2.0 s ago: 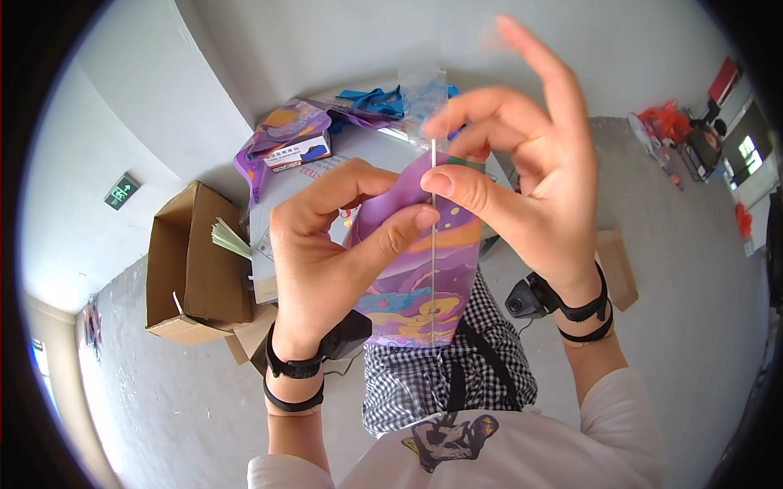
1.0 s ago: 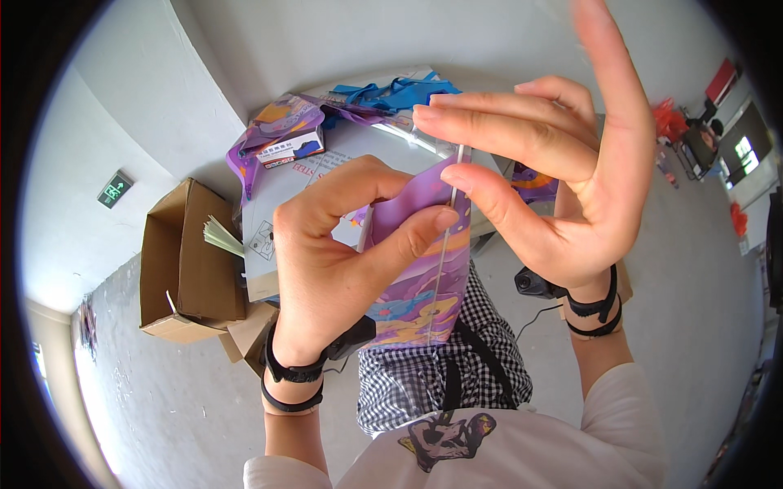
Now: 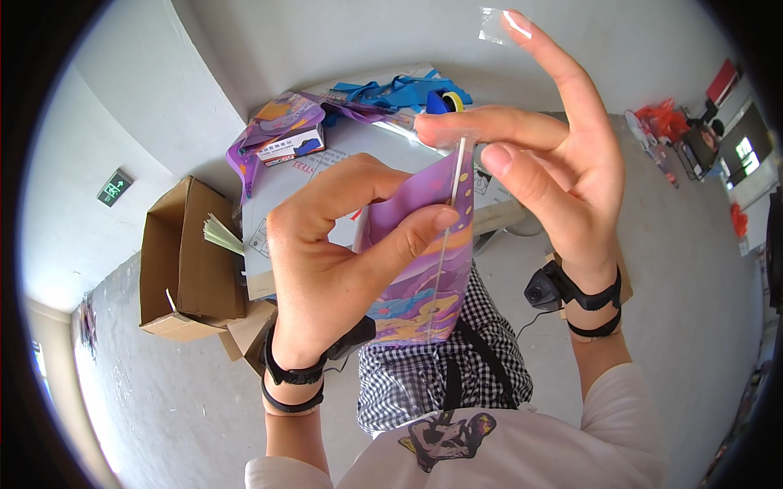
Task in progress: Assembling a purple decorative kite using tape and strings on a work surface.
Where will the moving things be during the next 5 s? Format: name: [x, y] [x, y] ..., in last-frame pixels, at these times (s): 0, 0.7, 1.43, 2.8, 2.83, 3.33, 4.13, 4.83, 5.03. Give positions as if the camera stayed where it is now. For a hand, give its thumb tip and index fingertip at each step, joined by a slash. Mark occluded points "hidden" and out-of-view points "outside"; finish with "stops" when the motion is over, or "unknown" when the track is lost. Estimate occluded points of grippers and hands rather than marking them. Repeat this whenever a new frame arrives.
purple patterned kite: [422, 269] [432, 258] [436, 257] [526, 248] [540, 256] [575, 281] [552, 248] [499, 255] [494, 252]
piece of clear tape: [455, 139] [467, 147] [463, 158] hidden hidden [668, 220] [603, 146] [529, 91] [532, 96]
piece of clear tape: [497, 26] [493, 20] [473, 41] hidden hidden [666, 83] hidden hidden [584, 53]
left hand: [445, 219]/[414, 200] [456, 239]/[421, 214] [452, 218]/[418, 180] [492, 278]/[480, 247] [510, 295]/[508, 264] [576, 352]/[574, 322] [528, 208]/[501, 164] [478, 156]/[479, 141] [468, 149]/[468, 148]
right hand: [460, 132]/[520, 12] [471, 141]/[504, 15] [484, 197]/[478, 37] [556, 149]/[541, 9] [590, 159]/[561, 11] [699, 199]/[640, 34] [620, 108]/outside [535, 148]/[576, 46] [530, 151]/[574, 47]

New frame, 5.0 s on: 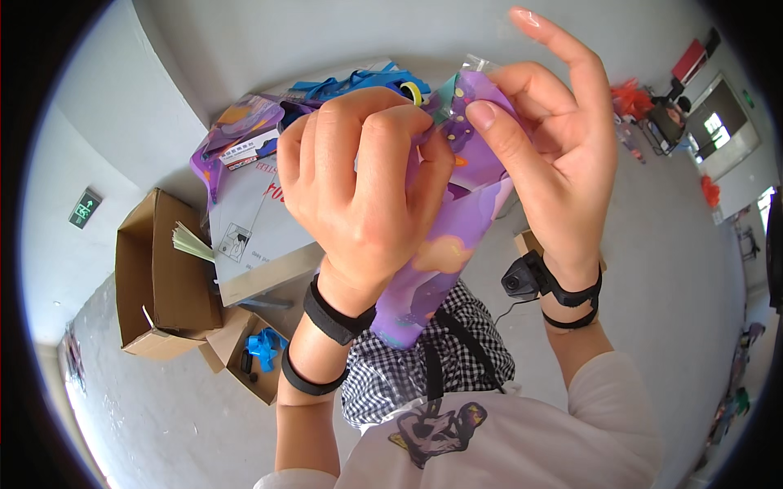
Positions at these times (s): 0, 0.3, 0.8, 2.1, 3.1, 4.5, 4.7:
purple patterned kite: [453, 220] [441, 222] [431, 223] [415, 230] [431, 216] [408, 242] [407, 241]
piece of clear tape: [477, 65] [477, 70] [473, 78] [434, 91] [461, 75] [427, 104] [426, 105]
piece of clear tape: [526, 20] [517, 19] [496, 25] hidden hidden [457, 32] [458, 35]
left hand: [420, 124]/[418, 120] [398, 121]/[400, 120] [387, 124]/[380, 118] [408, 144]/[402, 113] [355, 135]/[351, 103] [398, 178]/[381, 159] [397, 177]/[380, 160]
right hand: [479, 116]/[517, 16] [475, 126]/[515, 19] [468, 124]/[508, 15] [450, 137]/[478, 28] [468, 137]/[502, 32] [449, 160]/[484, 53] [447, 161]/[483, 56]

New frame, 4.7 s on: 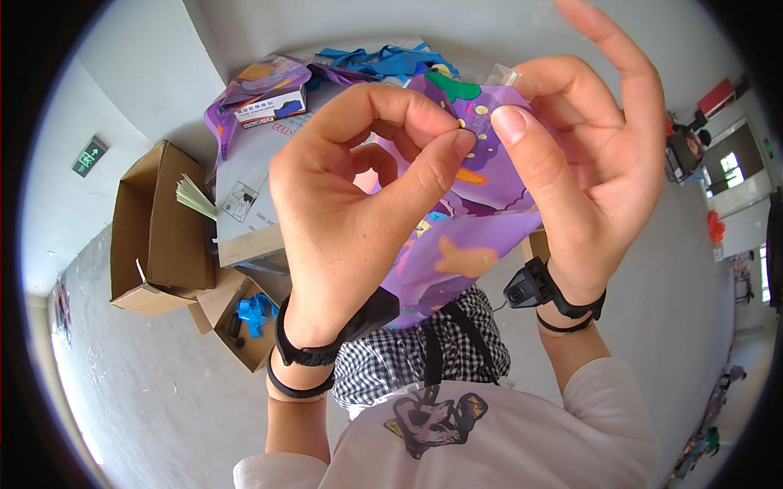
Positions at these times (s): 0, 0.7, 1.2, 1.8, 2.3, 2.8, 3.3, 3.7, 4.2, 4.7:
purple patterned kite: [459, 214] [461, 214] [464, 214] [475, 217] [462, 216] [461, 221] [445, 208] [429, 181] [428, 186] [440, 196]
piece of clear tape: [504, 77] [510, 69] [496, 76] [487, 80] [499, 72] [473, 83] [480, 65] [472, 25] [455, 11] [478, 29]
left hand: [456, 145]/[441, 124] [453, 150]/[432, 117] [455, 142]/[413, 109] [455, 152]/[421, 123] [446, 146]/[390, 120] [432, 141]/[388, 103] [412, 127]/[356, 35] [407, 122]/[405, 84] [411, 106]/[401, 68] [416, 120]/[418, 82]
right hand: [512, 139]/[570, 46] [506, 140]/[560, 49] [500, 142]/[552, 53] [493, 147]/[545, 62] [490, 151]/[538, 64] [482, 157]/[523, 71] [485, 156]/[523, 66] [486, 130]/[523, 52] [458, 82]/outside [487, 104]/[576, 29]

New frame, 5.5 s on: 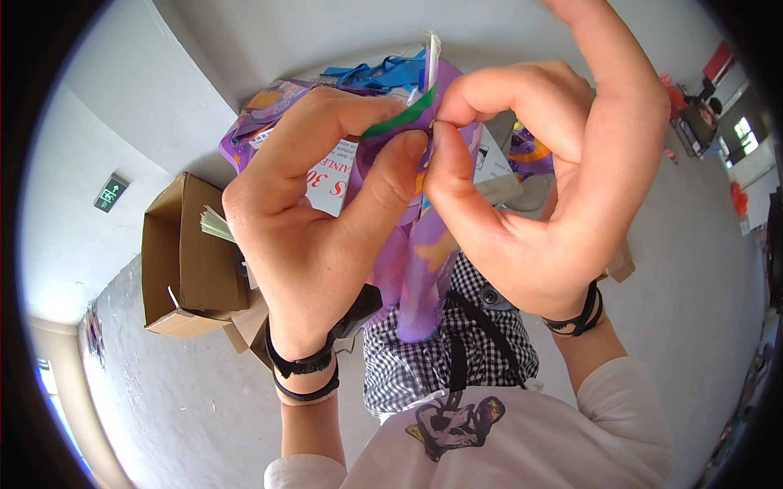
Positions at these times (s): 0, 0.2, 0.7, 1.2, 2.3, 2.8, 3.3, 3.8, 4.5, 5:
purple patterned kite: [418, 220] [415, 209] [408, 200] [422, 234] [433, 234] [437, 226] [442, 209] [439, 212] [420, 173] [458, 178]
piece of clear tape: [433, 46] [430, 37] [407, 29] [438, 44] [455, 54] [470, 56] [443, 56] [446, 51] [448, 61] [450, 69]
left hand: [391, 147]/[386, 94] [388, 144]/[383, 90] [395, 147]/[381, 95] [403, 162]/[394, 108] [415, 168]/[402, 115] [407, 161]/[403, 115] [385, 139]/[374, 116] [406, 152]/[382, 117] [390, 129]/[371, 121] [424, 142]/[395, 96]
right hand: [465, 130]/[535, 41] [467, 129]/[537, 44] [475, 129]/[548, 37] [481, 133]/[568, 41] [487, 125]/[579, 36] [486, 117]/[575, 29] [519, 98]/[621, 8] [464, 117]/outside [474, 119]/outside [471, 111]/outside

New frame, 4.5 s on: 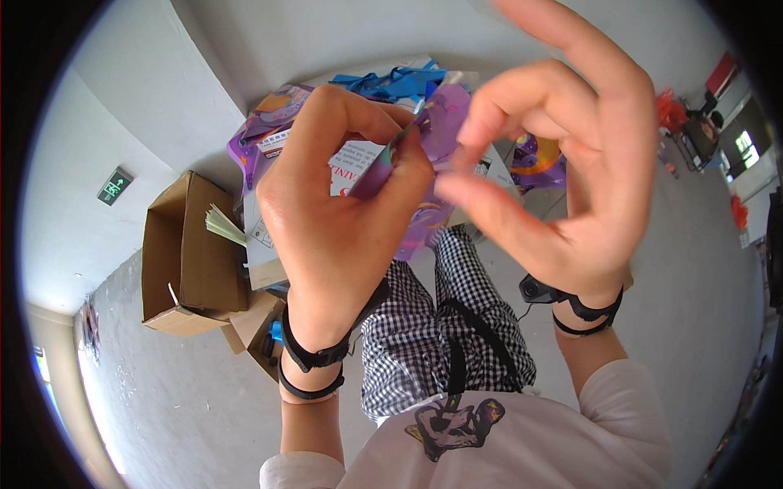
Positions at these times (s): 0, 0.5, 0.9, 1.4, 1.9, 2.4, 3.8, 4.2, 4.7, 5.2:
purple patterned kite: [431, 177] [466, 181] [472, 217] [451, 216] [435, 220] [449, 217] [368, 293] [364, 282] [348, 244] [344, 228]
piece of clear tape: [461, 75] [463, 82] [454, 108] [434, 95] [398, 103] [438, 109] hidden hidden hidden hidden
left hand: [404, 135]/[388, 127] [437, 148]/[412, 105] [444, 160]/[436, 129] [429, 148]/[413, 133] [399, 155]/[384, 136] [437, 158]/[418, 141] [165, 254]/[175, 191] [180, 235]/[179, 203] [215, 220]/[220, 214] [231, 203]/[225, 223]
right hand: [483, 129]/[531, 15] [480, 121]/[514, 9] [478, 126]/[511, 9] [509, 128]/[483, 120] [508, 113]/[496, 92] [493, 124]/[481, 75] [481, 142]/[492, 134] [458, 126]/[465, 116] [459, 113]/[460, 110] [457, 117]/[456, 116]

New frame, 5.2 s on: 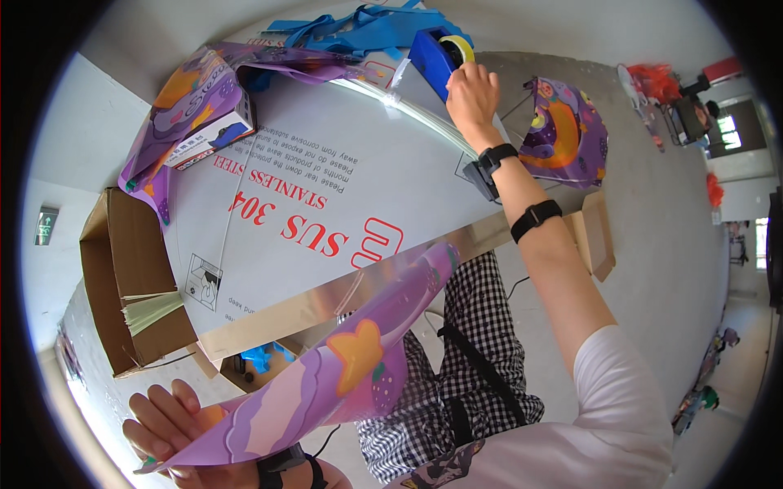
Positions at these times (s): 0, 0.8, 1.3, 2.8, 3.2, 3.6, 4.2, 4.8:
purple patterned kite: [324, 379] [352, 358] [350, 362] [357, 363] [361, 367] [367, 367] [369, 370] [398, 456]
blue tape dispenser: [440, 64] [451, 76] stops
left hand: [165, 456]/[164, 436] [179, 482]/[166, 439] [162, 460]/[139, 409] [189, 450]/[172, 419] [194, 459]/[177, 428] [205, 463]/[183, 433] [204, 460]/[185, 435] [335, 440]/[286, 432]
right hand: [456, 85]/[454, 85] [491, 112]/[495, 110] [485, 113]/[487, 111] [477, 66]/[477, 78] [491, 91]/[492, 105] [487, 98]/[485, 103] [483, 104]/[481, 108] [609, 345]/[609, 307]

